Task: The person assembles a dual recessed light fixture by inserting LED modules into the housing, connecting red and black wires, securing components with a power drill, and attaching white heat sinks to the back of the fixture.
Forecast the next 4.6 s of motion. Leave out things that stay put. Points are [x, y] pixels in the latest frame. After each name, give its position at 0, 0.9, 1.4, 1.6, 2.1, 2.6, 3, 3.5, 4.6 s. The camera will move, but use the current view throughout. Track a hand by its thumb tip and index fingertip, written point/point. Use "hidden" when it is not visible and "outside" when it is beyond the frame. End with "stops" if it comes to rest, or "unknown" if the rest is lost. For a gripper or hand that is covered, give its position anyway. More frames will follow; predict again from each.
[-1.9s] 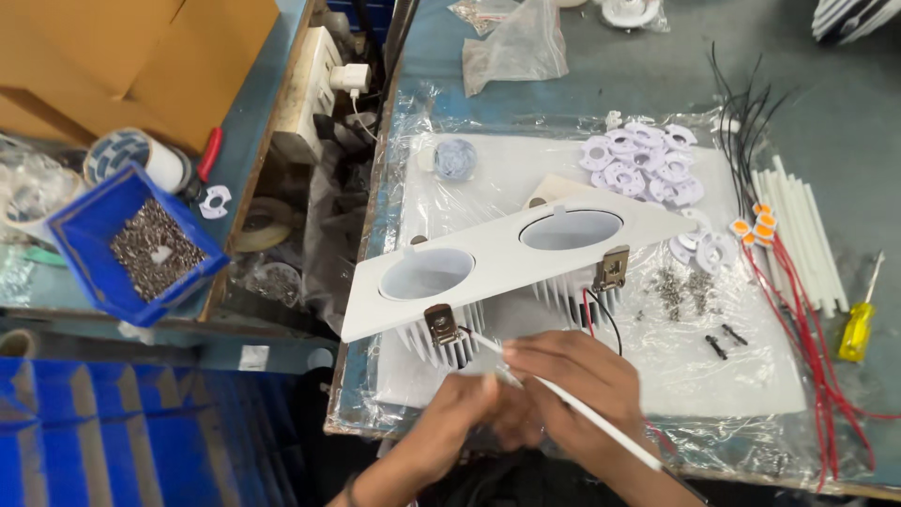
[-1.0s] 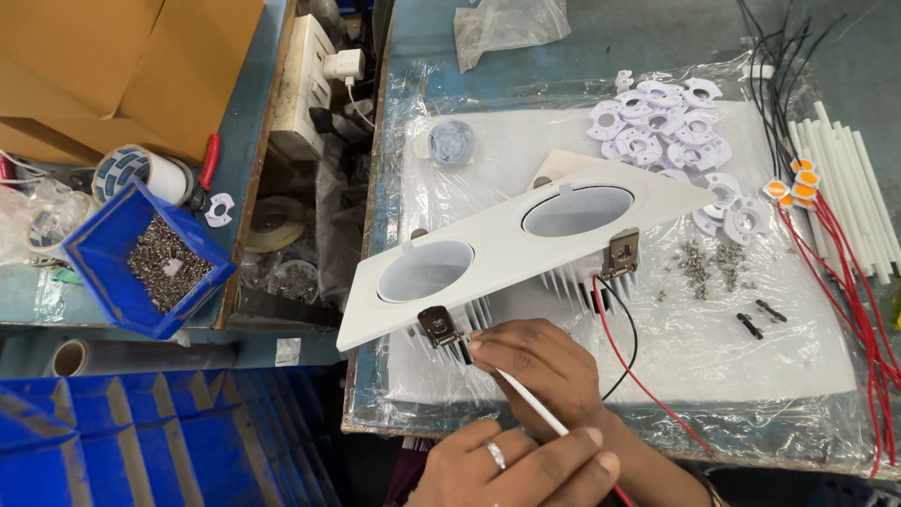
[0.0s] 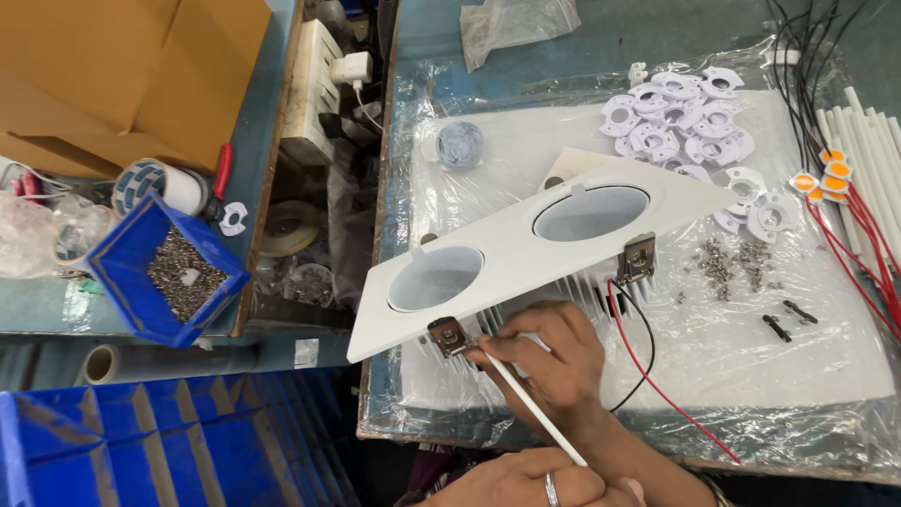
white dual recessed light fixture: [510, 251] [510, 251] [535, 268] [586, 318] [514, 247] [524, 267] stops
white wire sleeve: hidden hidden hidden hidden hidden hidden hidden [900, 192] outside
red and black wire pair: [638, 361] [638, 361] [659, 351] [661, 350] [664, 349] [693, 416] [689, 436] [652, 415] [635, 406]
left hand: outside/[620, 486] [557, 386]/[546, 321] [510, 360]/[543, 287] [560, 408]/[586, 355] [543, 323]/[546, 276] outside/[748, 488] outside outside [697, 489]/[691, 486]
right hand: [470, 352]/[488, 342] [603, 347]/[639, 322] [663, 323]/[685, 322] [706, 377]/[719, 370] [690, 368]/[664, 367] outside outside [870, 119]/[879, 123] outside

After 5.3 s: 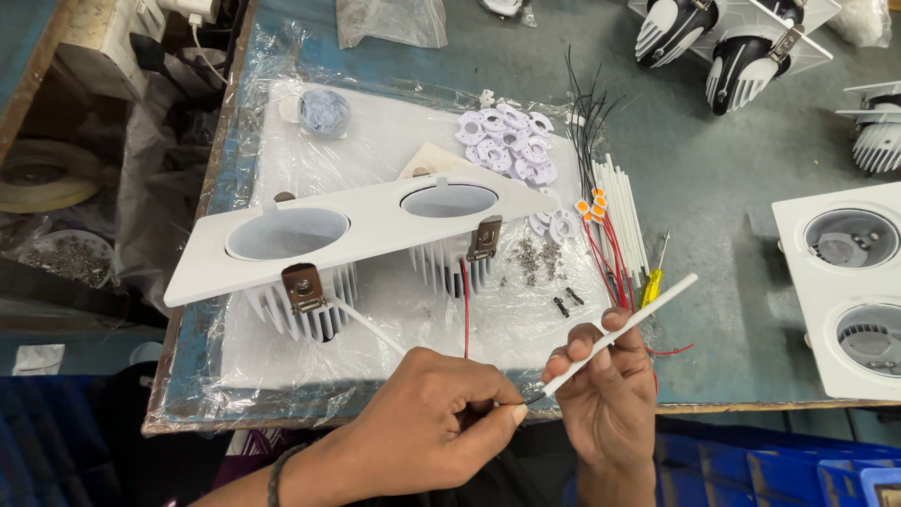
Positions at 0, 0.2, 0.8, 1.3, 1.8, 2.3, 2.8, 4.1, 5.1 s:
white wire sleeve: [621, 332] [650, 350] [667, 357] [718, 410] [674, 336] [699, 380] [772, 346] [630, 359] [524, 321]
red and black wire pair: [466, 327] [473, 327] [478, 320] [585, 348] [532, 298] [573, 287] [592, 286] [520, 287] hidden
left hand: [513, 414]/[510, 413] [528, 411]/[525, 397] [544, 405]/[543, 393] [568, 352]/[576, 319] [506, 292]/[503, 287] [555, 317]/[528, 304] [561, 304]/[544, 295] [504, 277]/[504, 275] [562, 428]/[589, 392]
right hand: [601, 355]/[606, 324] [610, 370]/[622, 347] [622, 374]/[640, 363] [668, 368]/[726, 394] [626, 314]/[669, 322] [650, 317]/[683, 340] [666, 315]/[701, 306] [555, 318]/[565, 308] [472, 282]/[499, 273]

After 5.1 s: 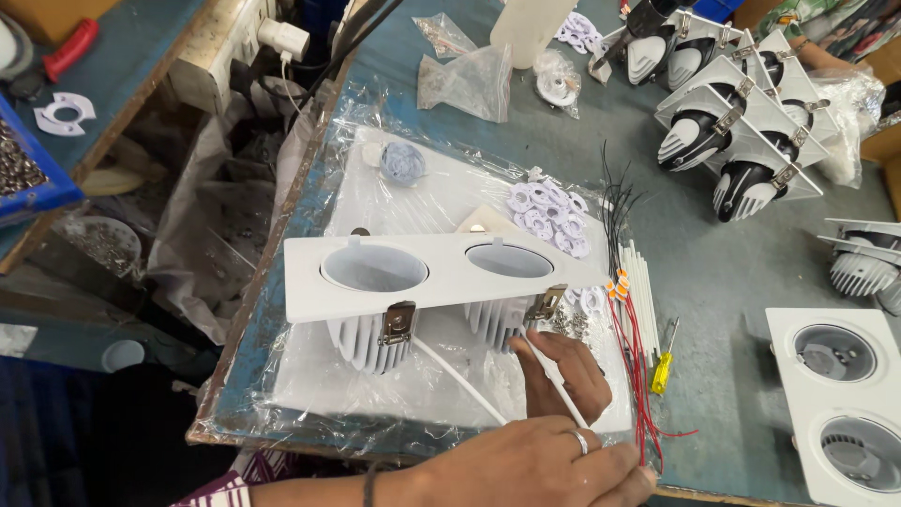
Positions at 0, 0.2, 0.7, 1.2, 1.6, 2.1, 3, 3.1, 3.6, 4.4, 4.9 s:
white dual recessed light fixture: [448, 270] [448, 270] [448, 270] [448, 270] [448, 270] [448, 270] [488, 337] [489, 333] [489, 341] [482, 321] [479, 337]
white wire sleeve: [560, 390] [561, 390] [557, 390] [551, 390] [549, 387] [509, 473] stops
left hand: [597, 505]/[625, 473] [592, 501]/[593, 467] [586, 497]/[622, 457] outside/[597, 498] outside [384, 212]/[366, 224] [415, 399]/[409, 340] [401, 462]/[394, 356] [371, 462]/[374, 370] [389, 430]/[372, 364] [389, 444]/[374, 364]
right hand: [511, 343]/[544, 341] [519, 346]/[544, 335] [519, 333]/[538, 330] [519, 341]/[533, 333] [521, 328]/[535, 324] [600, 226]/[618, 205] [587, 364]/[594, 306] [580, 367]/[583, 307] [504, 373]/[468, 345] [443, 350]/[412, 338] [425, 365]/[397, 352]

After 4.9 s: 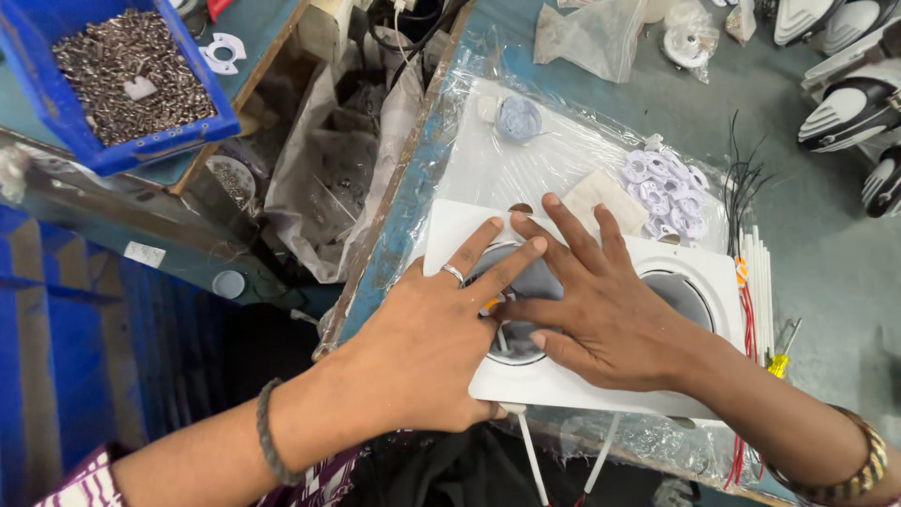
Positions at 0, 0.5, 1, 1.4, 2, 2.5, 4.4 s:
white dual recessed light fixture: [598, 317] [597, 315] [606, 310] [604, 305] [612, 313] [613, 317] [488, 260]
left hand: [495, 411]/[482, 328] [508, 414]/[489, 331] [517, 412]/[486, 334] [523, 411]/[494, 323] [528, 421]/[495, 362] [506, 419]/[488, 375] [512, 421]/[553, 333]
right hand: [535, 338]/[503, 319] [540, 338]/[516, 317] [543, 345]/[519, 307] [539, 342]/[524, 288] [536, 374]/[524, 327] [534, 377]/[527, 337] unknown

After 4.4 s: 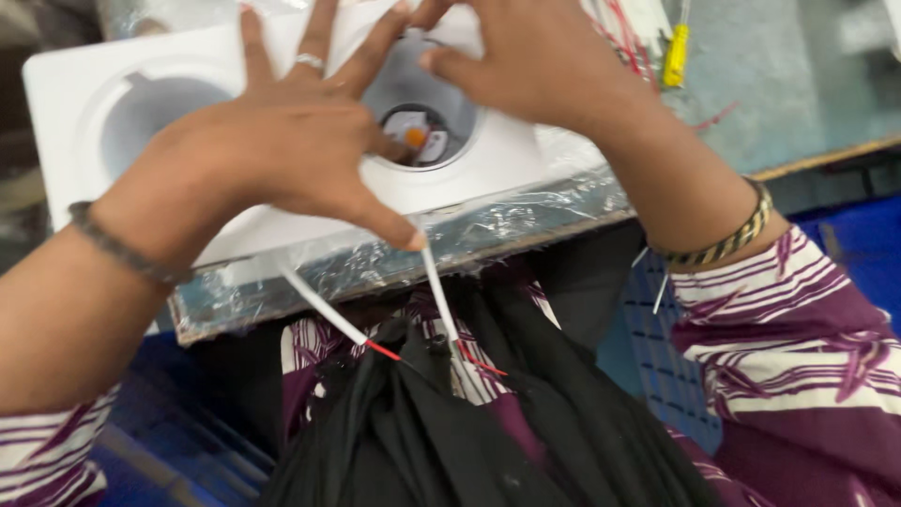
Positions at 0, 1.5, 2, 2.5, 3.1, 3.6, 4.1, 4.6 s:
white dual recessed light fixture: [298, 120] [357, 184] [362, 179] [368, 169] [365, 164] [375, 174] [372, 172] [315, 197]
left hand: [404, 257]/[418, 149] [408, 276]/[418, 179] [409, 262]/[427, 166] [418, 254]/[429, 171] [420, 253]/[407, 185] [436, 262]/[434, 167] [429, 266]/[426, 192] [408, 241]/[407, 195]

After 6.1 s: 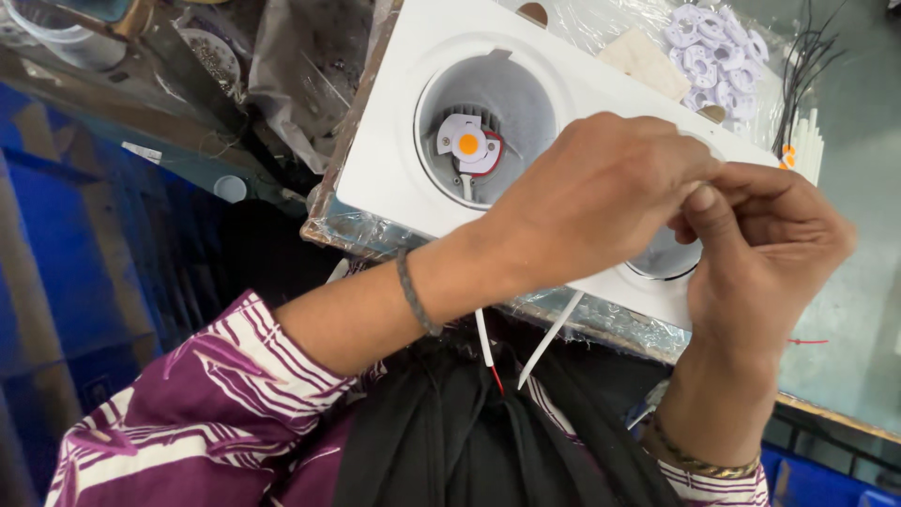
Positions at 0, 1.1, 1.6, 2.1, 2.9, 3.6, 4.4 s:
white dual recessed light fixture: [584, 169] [642, 195] [638, 238] [639, 232] [646, 234] [648, 233] [641, 225]
green electric screwdriver: hidden hidden hidden hidden [894, 118] [834, 160] [861, 230]
left hand: [684, 191]/[684, 186] [532, 143]/[523, 125] [525, 221]/[507, 229] [510, 228]/[513, 219] [523, 222]/[520, 209] [535, 221]/[530, 206] [529, 223]/[534, 201]
right hand: [690, 189]/[701, 177] [748, 227]/[818, 135] [737, 258]/[770, 201] outside outside outside/[834, 131] outside/[858, 155]

